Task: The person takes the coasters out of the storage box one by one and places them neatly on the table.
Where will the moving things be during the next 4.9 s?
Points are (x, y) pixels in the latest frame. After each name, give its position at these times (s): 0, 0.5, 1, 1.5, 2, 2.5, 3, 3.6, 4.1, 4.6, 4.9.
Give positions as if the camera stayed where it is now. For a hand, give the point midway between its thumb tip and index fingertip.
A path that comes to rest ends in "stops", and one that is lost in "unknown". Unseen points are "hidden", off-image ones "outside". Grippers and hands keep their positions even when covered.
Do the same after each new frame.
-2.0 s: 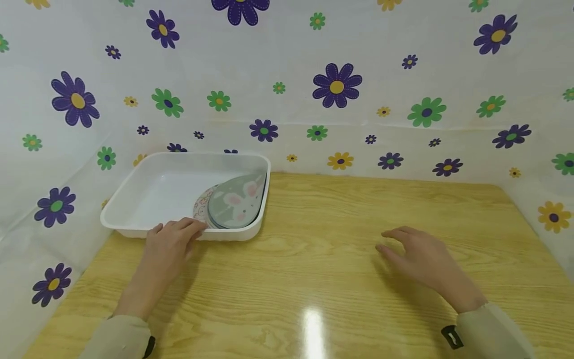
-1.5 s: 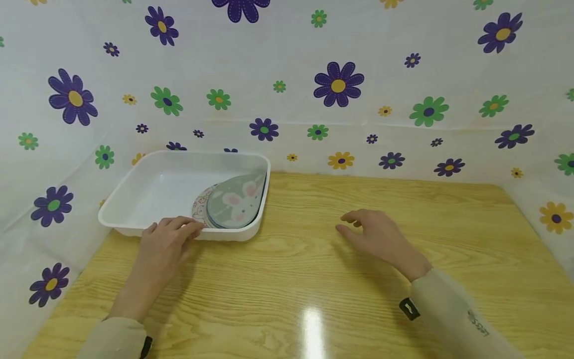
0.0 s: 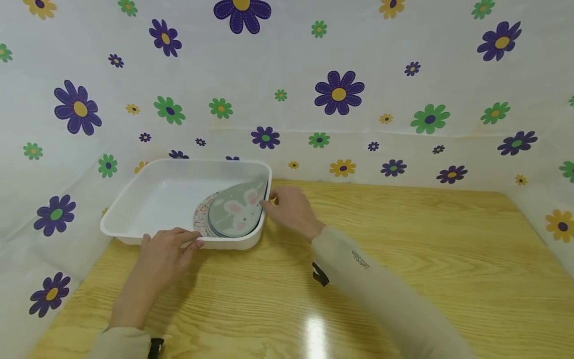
green round bunny coaster: (237, 209) (236, 210) (234, 209) (231, 208) (230, 207) (236, 202) (247, 199) (257, 197) (264, 196) (277, 196) (285, 195)
right hand: (257, 201) (254, 199) (246, 198) (240, 191) (235, 192) (249, 184) (263, 187) (275, 185) (283, 186) (297, 186) (305, 186)

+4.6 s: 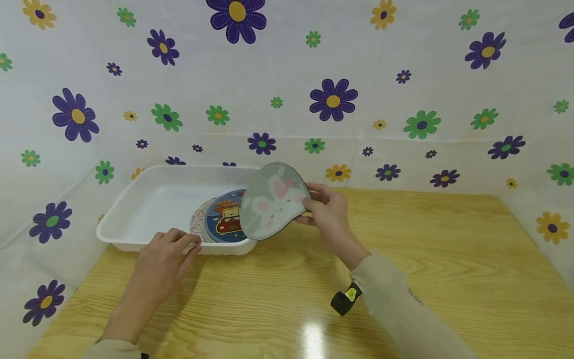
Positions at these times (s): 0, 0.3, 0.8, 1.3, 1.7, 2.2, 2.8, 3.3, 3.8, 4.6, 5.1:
green round bunny coaster: (274, 200) (281, 199) (300, 200) (314, 200) (328, 201) (349, 202) (372, 200) (393, 202) (413, 203) (445, 206) (465, 206)
right hand: (293, 191) (301, 190) (321, 193) (336, 196) (348, 197) (367, 201) (390, 201) (410, 205) (426, 207) (454, 214) (475, 215)

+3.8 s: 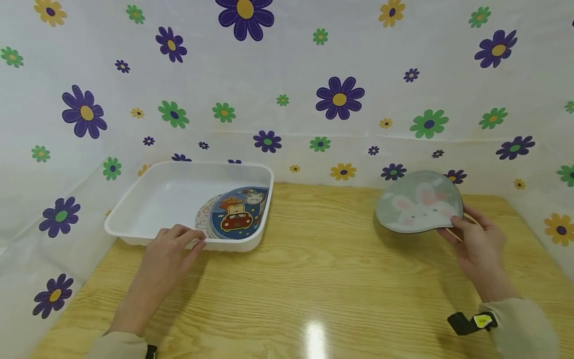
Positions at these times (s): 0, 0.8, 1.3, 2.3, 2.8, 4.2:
green round bunny coaster: (419, 202) (451, 207) (472, 207) (476, 212) (475, 216) (470, 221)
right hand: (433, 207) (460, 214) (482, 216) (489, 218) (490, 218) (486, 226)

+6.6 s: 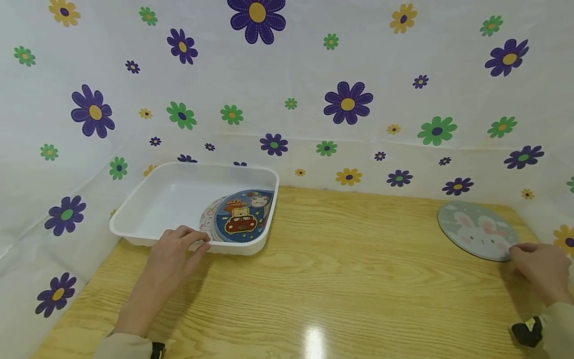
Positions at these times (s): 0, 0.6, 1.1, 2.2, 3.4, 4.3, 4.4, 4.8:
right hand: (497, 246) (449, 227) (405, 221) (359, 222) (327, 221) (282, 213) (278, 212) (262, 208)

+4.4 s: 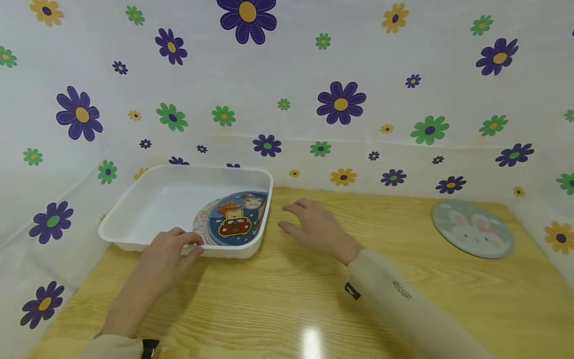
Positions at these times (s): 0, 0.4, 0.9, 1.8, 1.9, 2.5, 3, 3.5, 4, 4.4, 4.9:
blue round cartoon car coaster: (237, 218) (237, 218) (237, 218) (237, 217) (237, 217) (232, 216) (232, 215) (238, 207) (248, 203) (263, 203) (277, 207)
right hand: (273, 213) (256, 210) (251, 210) (243, 219) (245, 219) (241, 203) (240, 198) (252, 192) (266, 192) (283, 194) (295, 198)

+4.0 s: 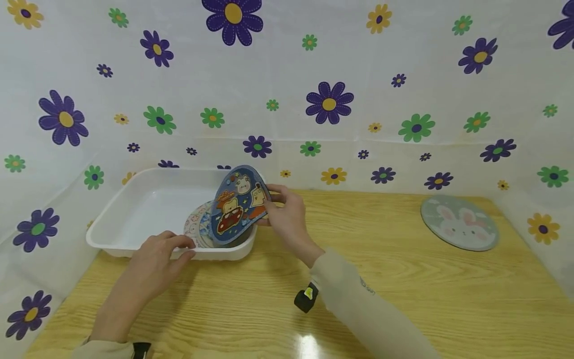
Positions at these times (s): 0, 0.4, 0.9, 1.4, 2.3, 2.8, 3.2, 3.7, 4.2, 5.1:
blue round cartoon car coaster: (239, 204) (254, 204) (268, 207) (278, 203) (308, 195) (337, 198) (363, 200) (374, 199) (378, 202) (381, 213)
right hand: (257, 193) (274, 194) (286, 198) (296, 195) (328, 190) (354, 194) (375, 193) (386, 193) (390, 194) (395, 205)

